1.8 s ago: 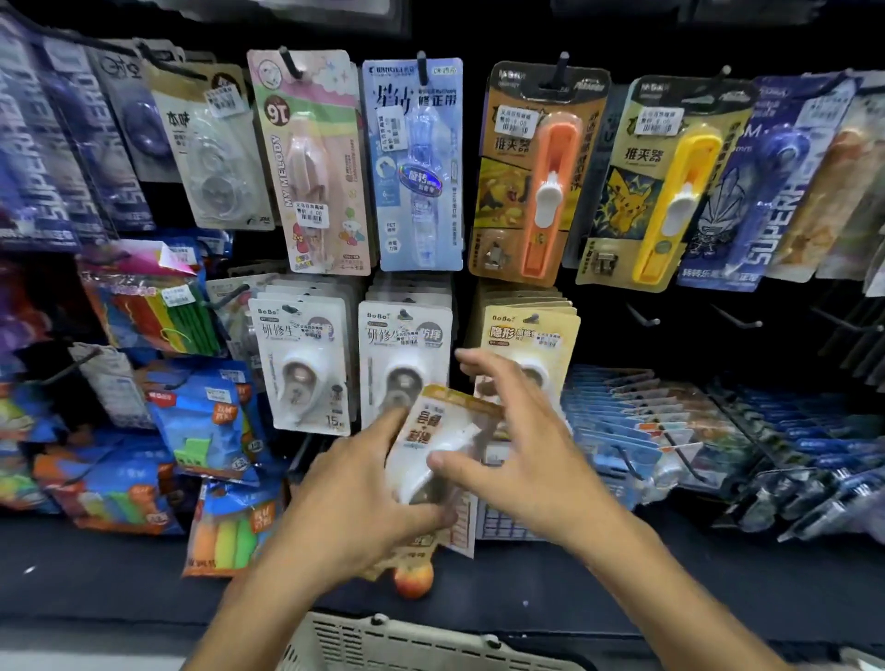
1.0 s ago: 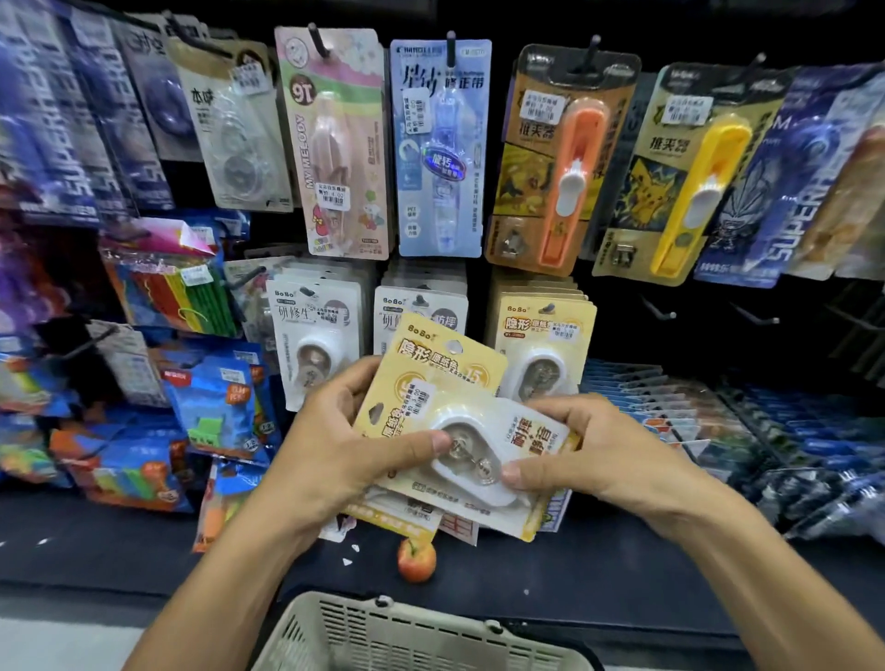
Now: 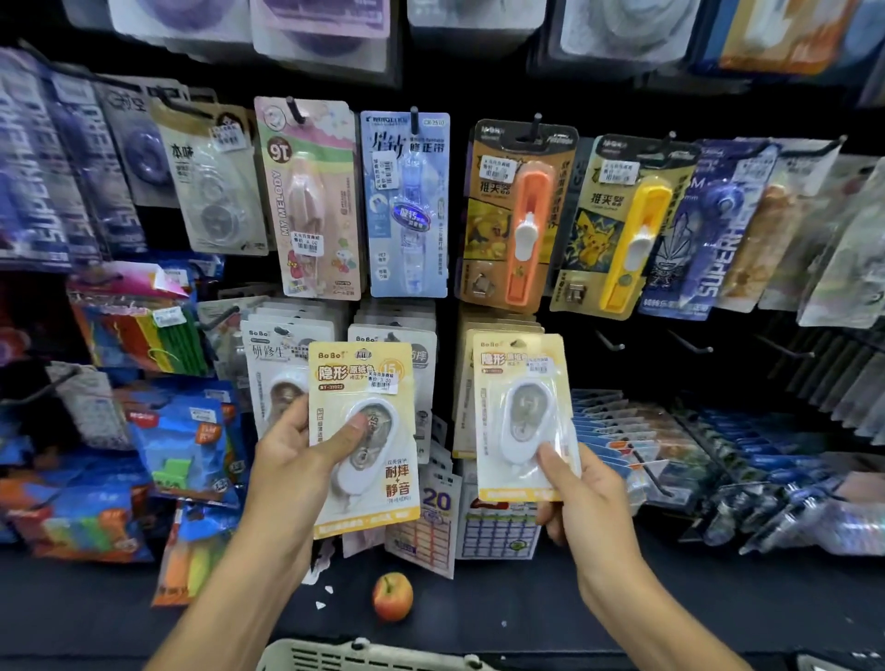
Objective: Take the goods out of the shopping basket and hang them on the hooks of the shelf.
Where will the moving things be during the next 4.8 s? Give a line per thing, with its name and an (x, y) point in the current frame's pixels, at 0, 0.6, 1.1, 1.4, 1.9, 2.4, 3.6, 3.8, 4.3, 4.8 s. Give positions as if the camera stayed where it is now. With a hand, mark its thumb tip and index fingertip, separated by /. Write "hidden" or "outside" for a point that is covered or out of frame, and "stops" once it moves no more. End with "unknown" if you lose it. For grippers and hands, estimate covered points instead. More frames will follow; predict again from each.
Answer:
yellow correction tape pack: (526, 415) (513, 387) hidden hidden hidden hidden hidden hidden hidden hidden
yellow correction tape pack: (364, 437) (449, 451) (512, 415) (495, 370) (494, 349) stops
left hand: (364, 421)/(355, 389) (451, 449)/(444, 413) (413, 445)/(419, 373) (406, 458)/(417, 381) (390, 534)/(408, 459) outside outside outside outside outside
right hand: (538, 446)/(524, 441) (456, 464)/(476, 414) (530, 404)/(528, 376) (504, 365)/(511, 338) (485, 601)/(475, 565) outside outside outside outside outside

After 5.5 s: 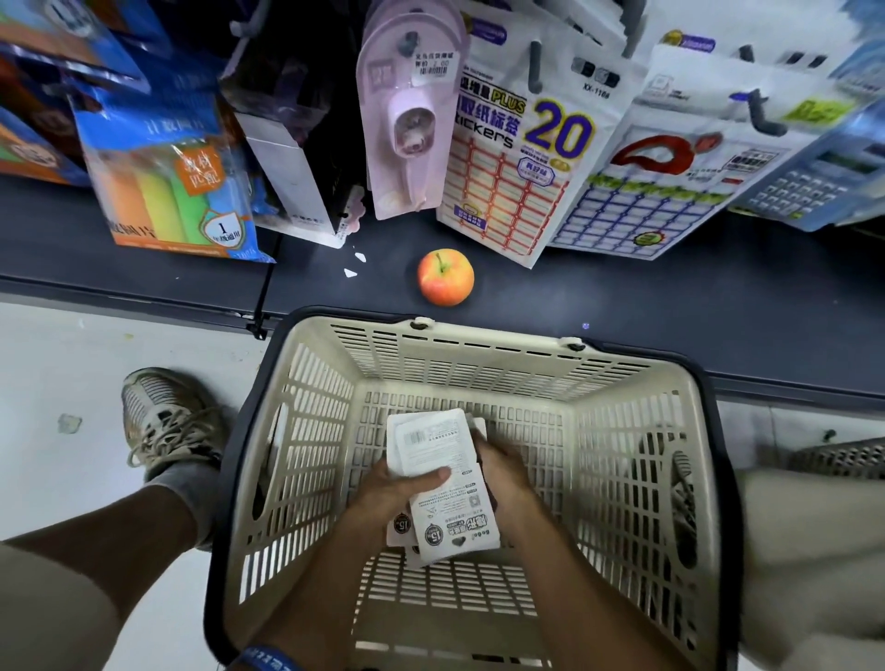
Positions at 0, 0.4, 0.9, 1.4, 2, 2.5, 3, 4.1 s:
left hand: (446, 480)/(437, 464) (455, 466)/(452, 449) (603, 481)/(645, 169) unknown
right hand: (468, 431)/(452, 456) (465, 388)/(432, 425) (555, 270)/(511, 290) unknown

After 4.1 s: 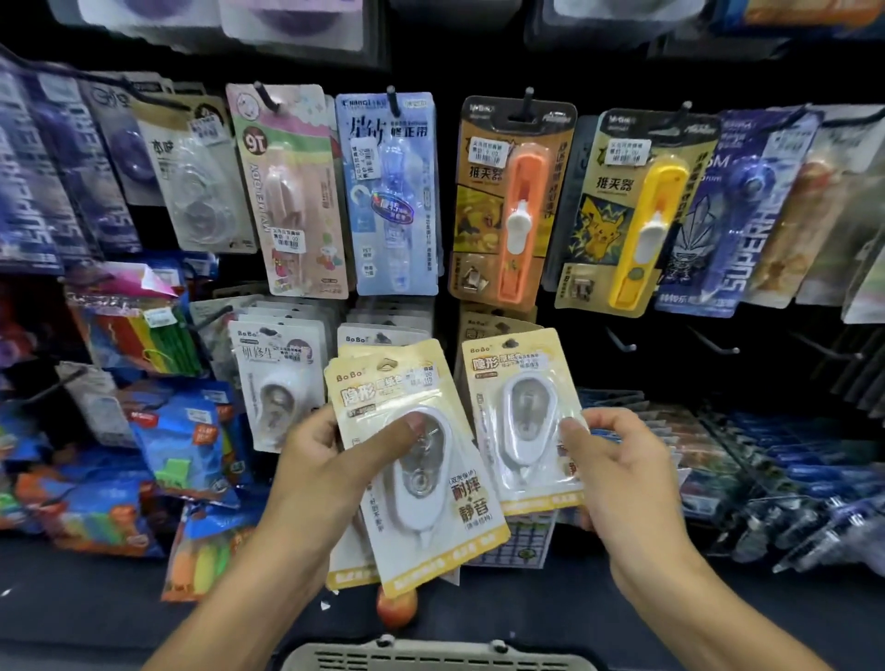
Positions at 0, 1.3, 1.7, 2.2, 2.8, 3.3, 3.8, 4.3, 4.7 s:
yellow correction tape pack: (526, 419) (484, 328) hidden hidden hidden hidden hidden hidden hidden
yellow correction tape pack: (418, 468) (514, 409) (509, 375) hidden hidden hidden hidden hidden hidden
yellow correction tape pack: hidden (399, 462) (446, 456) (521, 418) (519, 378) hidden hidden hidden hidden
yellow correction tape packs: (353, 553) (335, 368) (375, 459) (392, 427) (433, 435) (524, 416) (510, 385) stops
beige shopping basket: (436, 659) (436, 659) (436, 659) (436, 659) (436, 659) (436, 659) (436, 659) (436, 659) outside
left hand: (417, 431)/(411, 399) (378, 424)/(398, 393) (449, 449)/(407, 363) (397, 422)/(384, 368) (431, 452)/(418, 412) (420, 455)/(422, 394) (426, 454)/(417, 373) (399, 511)/(406, 418) outside/(332, 629)
right hand: (568, 415)/(564, 424) (528, 413)/(546, 402) (479, 456)/(501, 457) (558, 429)/(552, 426) (459, 484)/(499, 410) (564, 416)/(560, 399) (539, 418)/(535, 386) (534, 463)/(537, 459) outside

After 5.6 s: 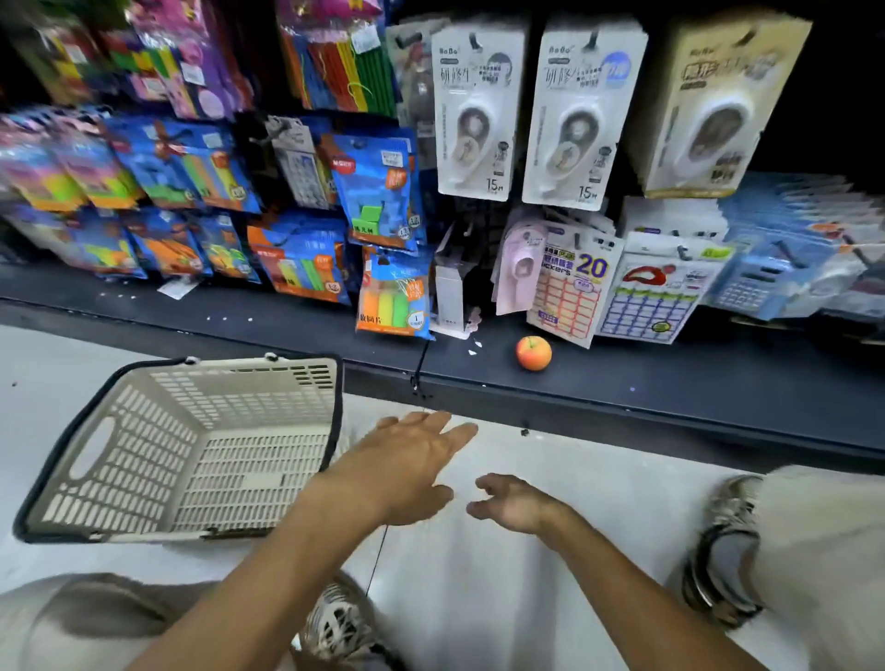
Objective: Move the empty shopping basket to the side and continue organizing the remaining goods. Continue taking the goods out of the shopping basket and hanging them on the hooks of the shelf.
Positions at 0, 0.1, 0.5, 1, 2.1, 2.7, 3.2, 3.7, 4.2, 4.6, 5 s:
shopping basket with white packs: outside outside outside outside outside (854, 553) (822, 537) (870, 536) stops
white correction tape pack: hidden hidden hidden hidden hidden hidden (705, 444) (794, 361) outside (883, 199) outside
white correction tape pack: hidden hidden hidden hidden outside outside (829, 451) outside outside outside (858, 56)
left hand: (456, 480)/(479, 414) (477, 476)/(497, 412) (667, 518)/(681, 464) outside (695, 459)/(677, 410) (768, 441)/(794, 423) (702, 432)/(683, 401) (778, 327)/(796, 328) outside outside outside/(877, 81)
right hand: (464, 507)/(475, 484) (509, 499)/(510, 487) (766, 449)/(763, 427) outside outside outside/(857, 456) (852, 518)/(791, 456) outside outside outside outside

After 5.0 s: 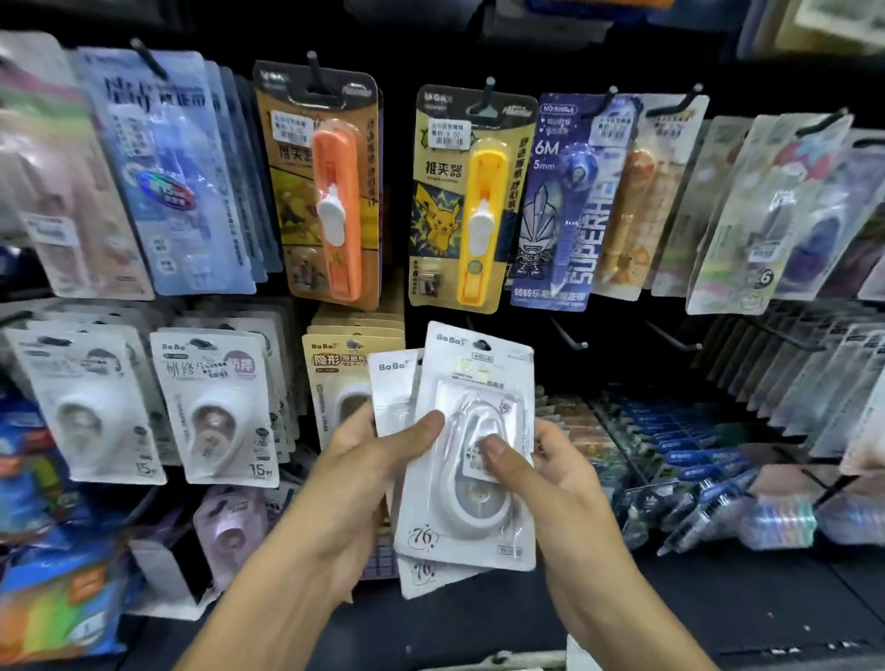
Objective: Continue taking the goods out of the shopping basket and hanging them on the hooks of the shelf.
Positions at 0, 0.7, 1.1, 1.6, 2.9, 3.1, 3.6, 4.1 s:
white correction tape pack: (470, 450) (473, 400) hidden hidden hidden hidden hidden hidden
white correction tape pack: (394, 401) (366, 404) (465, 428) (465, 365) stops
white correction tape pack: hidden hidden hidden hidden hidden hidden outside (573, 661)
white correction tape pack: hidden hidden hidden hidden outside (467, 652) (422, 605) outside
left hand: (457, 427)/(446, 398) (375, 376)/(370, 365) (428, 385)/(419, 379) (418, 426)/(399, 372) outside/(530, 652) outside/(492, 631) (439, 645)/(442, 596) outside
right hand: (481, 448)/(483, 416) (494, 416)/(542, 381) (474, 441)/(482, 411) (498, 476)/(522, 432) (558, 652)/(517, 656) outside outside (579, 594)/(584, 591)

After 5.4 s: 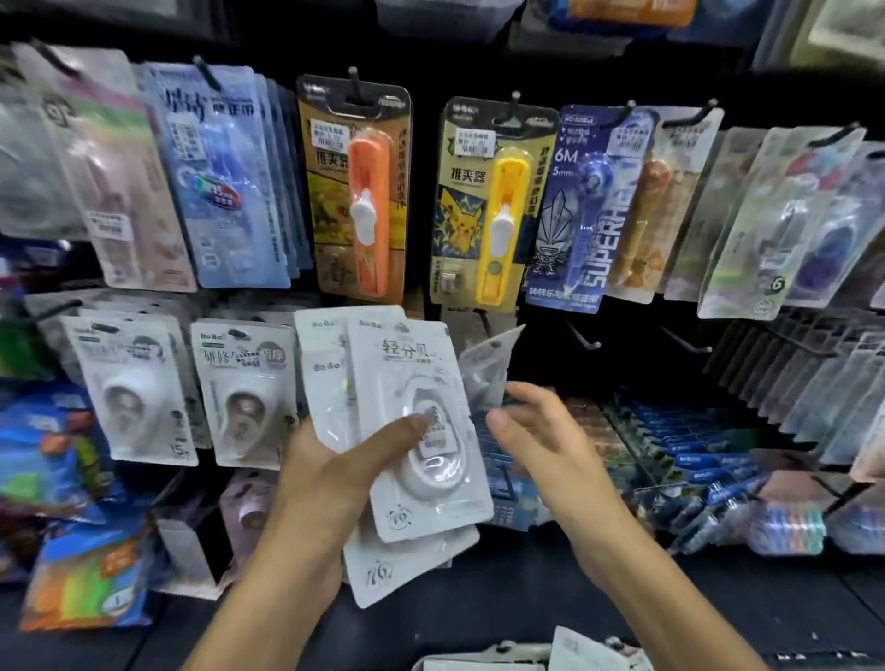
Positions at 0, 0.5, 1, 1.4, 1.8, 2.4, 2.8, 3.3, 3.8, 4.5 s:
white correction tape pack: (419, 426) (516, 423) (485, 325) (485, 325) (485, 325) hidden hidden hidden hidden hidden
white correction tape pack: (394, 556) (388, 476) (402, 467) (491, 427) (512, 429) hidden hidden hidden hidden hidden
white correction tape pack: (321, 339) (347, 331) (331, 342) (345, 407) (369, 408) (500, 406) (482, 387) stops
left hand: (425, 437)/(416, 392) (394, 417)/(389, 385) (400, 416)/(390, 392) (357, 394)/(350, 378) (373, 396)/(384, 389) (483, 426)/(492, 386) (438, 434)/(439, 373) outside outside (540, 670)/(535, 650)
right hand: (476, 416)/(492, 378) (531, 440)/(539, 409) (482, 438)/(533, 377) (500, 442)/(533, 411) (523, 437)/(532, 420) (491, 436)/(490, 411) (502, 434)/(518, 412) outside outside (539, 635)/(518, 618)

